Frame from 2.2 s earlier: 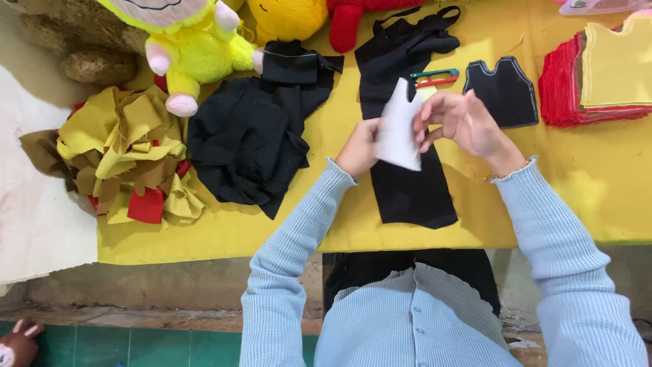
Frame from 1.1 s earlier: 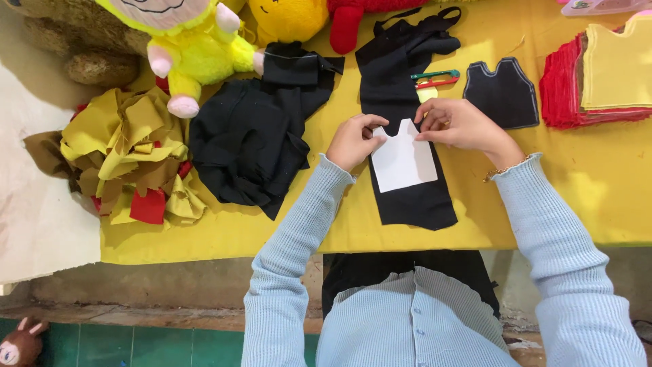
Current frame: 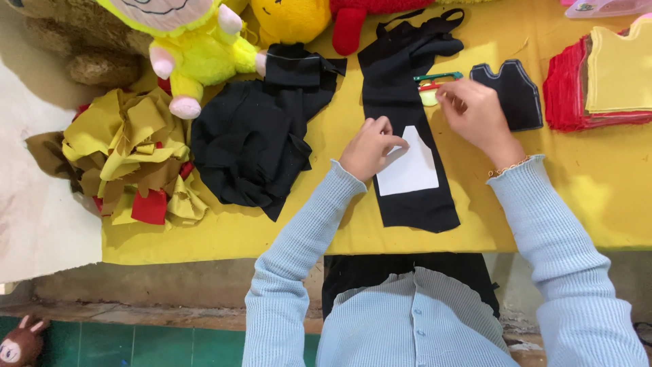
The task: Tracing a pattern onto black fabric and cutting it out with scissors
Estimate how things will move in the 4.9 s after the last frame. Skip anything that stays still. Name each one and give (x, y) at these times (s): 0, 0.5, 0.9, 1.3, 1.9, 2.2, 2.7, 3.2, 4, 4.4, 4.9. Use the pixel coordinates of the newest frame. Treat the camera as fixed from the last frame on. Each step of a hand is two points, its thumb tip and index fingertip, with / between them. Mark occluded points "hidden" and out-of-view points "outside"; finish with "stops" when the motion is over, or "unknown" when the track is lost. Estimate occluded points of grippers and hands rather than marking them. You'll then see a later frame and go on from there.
round yellow tailor's chalk: (429, 98) (429, 93) (430, 99) (433, 105) (428, 121) (439, 146) (438, 145) (441, 166) (442, 174) (452, 168) (436, 141)
green and red thread snips: (437, 81) (437, 67) stops
left hand: (393, 148)/(403, 150) (406, 186)/(404, 153) (387, 166)/(411, 144) (395, 193)/(410, 163) (414, 184)/(416, 156) (418, 186)/(422, 153) (420, 187)/(424, 155) (421, 185)/(420, 155) (427, 183)/(420, 157) (428, 184)/(419, 157) (422, 176)/(415, 150)
right hand: (439, 98)/(434, 95) (429, 106)/(435, 96) (425, 109)/(427, 89) (430, 102)/(427, 99) (430, 123)/(426, 119) (440, 144)/(444, 152) (437, 147)/(441, 154) (442, 167)/(449, 178) (441, 175)/(448, 188) (454, 172)/(458, 179) (439, 143)/(439, 145)

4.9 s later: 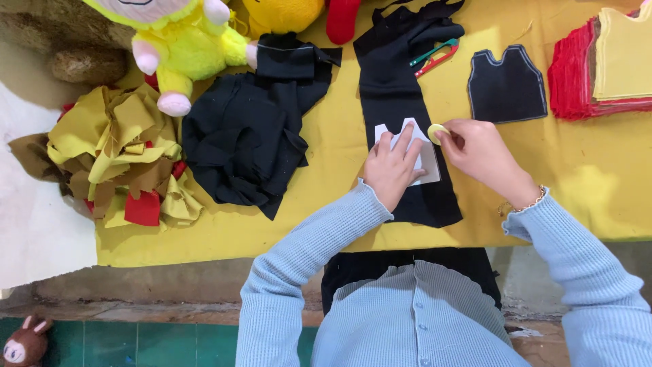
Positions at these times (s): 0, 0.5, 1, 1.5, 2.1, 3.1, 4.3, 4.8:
round yellow tailor's chalk: (438, 134) (432, 130) (434, 132) (416, 107) (426, 120) (413, 111) (401, 119) (395, 132)
right hand: (441, 135)/(440, 137) (434, 132)/(435, 133) (435, 135)/(438, 136) (417, 108)/(422, 116) (430, 120)/(432, 118) (422, 112)/(425, 111) (412, 109)/(407, 115) (410, 112)/(414, 127)

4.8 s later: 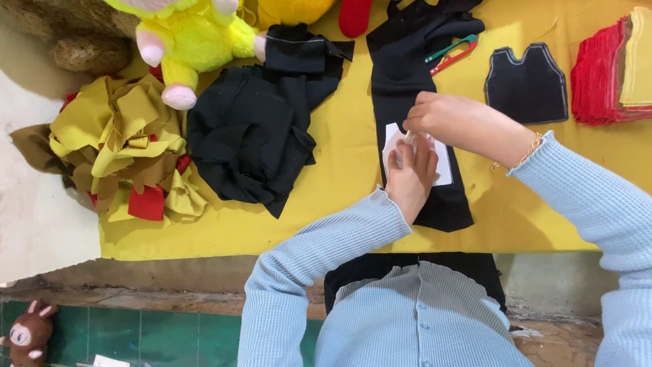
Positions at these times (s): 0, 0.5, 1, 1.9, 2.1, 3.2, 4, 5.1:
round yellow tailor's chalk: (409, 134) (408, 138) (416, 110) (410, 126) (405, 121) (409, 125) (385, 121) (395, 111)
left hand: (434, 173)/(427, 144) (435, 174)/(428, 144) (438, 180)/(404, 143) (438, 178)/(408, 147) (437, 177)/(409, 147) (436, 176)/(406, 147) (437, 175)/(406, 146) (438, 173)/(411, 147)
right hand: (425, 114)/(429, 129) (424, 115)/(431, 132) (419, 111)/(418, 105) (411, 127)/(414, 127) (404, 121)/(407, 120) (422, 116)/(422, 120) (389, 121)/(389, 116) (402, 111)/(400, 108)

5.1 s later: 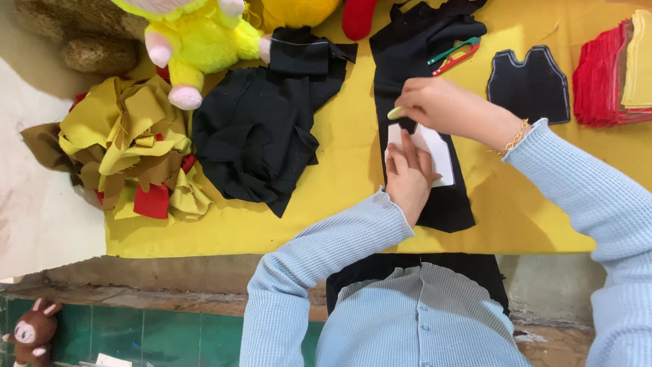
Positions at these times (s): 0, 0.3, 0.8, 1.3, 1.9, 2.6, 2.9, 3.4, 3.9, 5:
round yellow tailor's chalk: (396, 112) (393, 123) (387, 130) hidden hidden hidden hidden hidden hidden (420, 106)
left hand: (439, 174)/(412, 148) (437, 174)/(412, 150) (436, 172)/(415, 150) (436, 174)/(416, 150) (437, 173)/(417, 149) (435, 172)/(415, 150) (436, 173)/(415, 153) (437, 171)/(420, 149) (435, 173)/(415, 151) (415, 166)/(412, 148)
right hand: (403, 112)/(401, 109) (396, 116)/(393, 119) (402, 116)/(394, 127) (394, 136)/(393, 148) (393, 137)/(391, 146) (400, 123)/(391, 125) (393, 124)/(388, 130) (390, 147)/(385, 149) (390, 144)/(384, 149) (419, 103)/(420, 107)

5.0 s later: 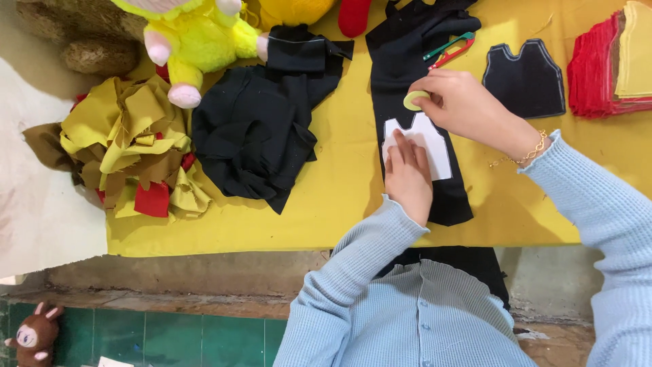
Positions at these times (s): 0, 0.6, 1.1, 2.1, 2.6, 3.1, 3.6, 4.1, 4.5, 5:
round yellow tailor's chalk: (416, 100) (421, 174) hidden hidden hidden (459, 165) (451, 177) (471, 169) (471, 168) (443, 178)
left hand: (412, 161)/(409, 144) (401, 144)/(414, 144) (418, 149)/(429, 149) (416, 152)/(439, 152) (415, 154)/(438, 152) (415, 158)/(436, 150) (420, 165)/(440, 155) (426, 182)/(443, 153) (427, 183)/(443, 153) (422, 179)/(439, 155)
right hand: (415, 97)/(416, 101) (424, 177)/(425, 173) (399, 189)/(395, 187) (414, 188)/(412, 188) (451, 179)/(449, 179) (463, 170)/(463, 162) (457, 181)/(452, 176) (472, 170)/(470, 164) (472, 170)/(471, 163) (447, 178)/(443, 175)

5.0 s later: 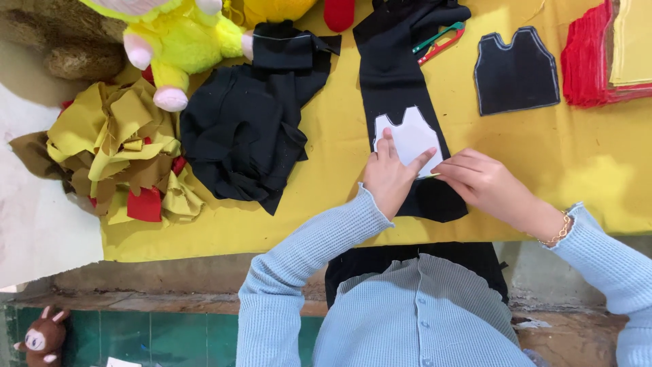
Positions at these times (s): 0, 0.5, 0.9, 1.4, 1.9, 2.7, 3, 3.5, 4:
round yellow tailor's chalk: (435, 174) (458, 158) (443, 171) (421, 129) (432, 100) (439, 140) (434, 139) stops
left hand: (416, 174)/(432, 150) (402, 160)/(433, 148) (386, 168)/(412, 147) (420, 170)/(414, 148) (430, 182)/(411, 146) (427, 174)/(411, 147) stops
right hand: (440, 174)/(435, 171) (461, 160)/(460, 152) (444, 173)/(440, 168) (427, 131)/(420, 130) (434, 101)/(433, 97) (437, 143)/(427, 129) (432, 141)/(430, 132) stops

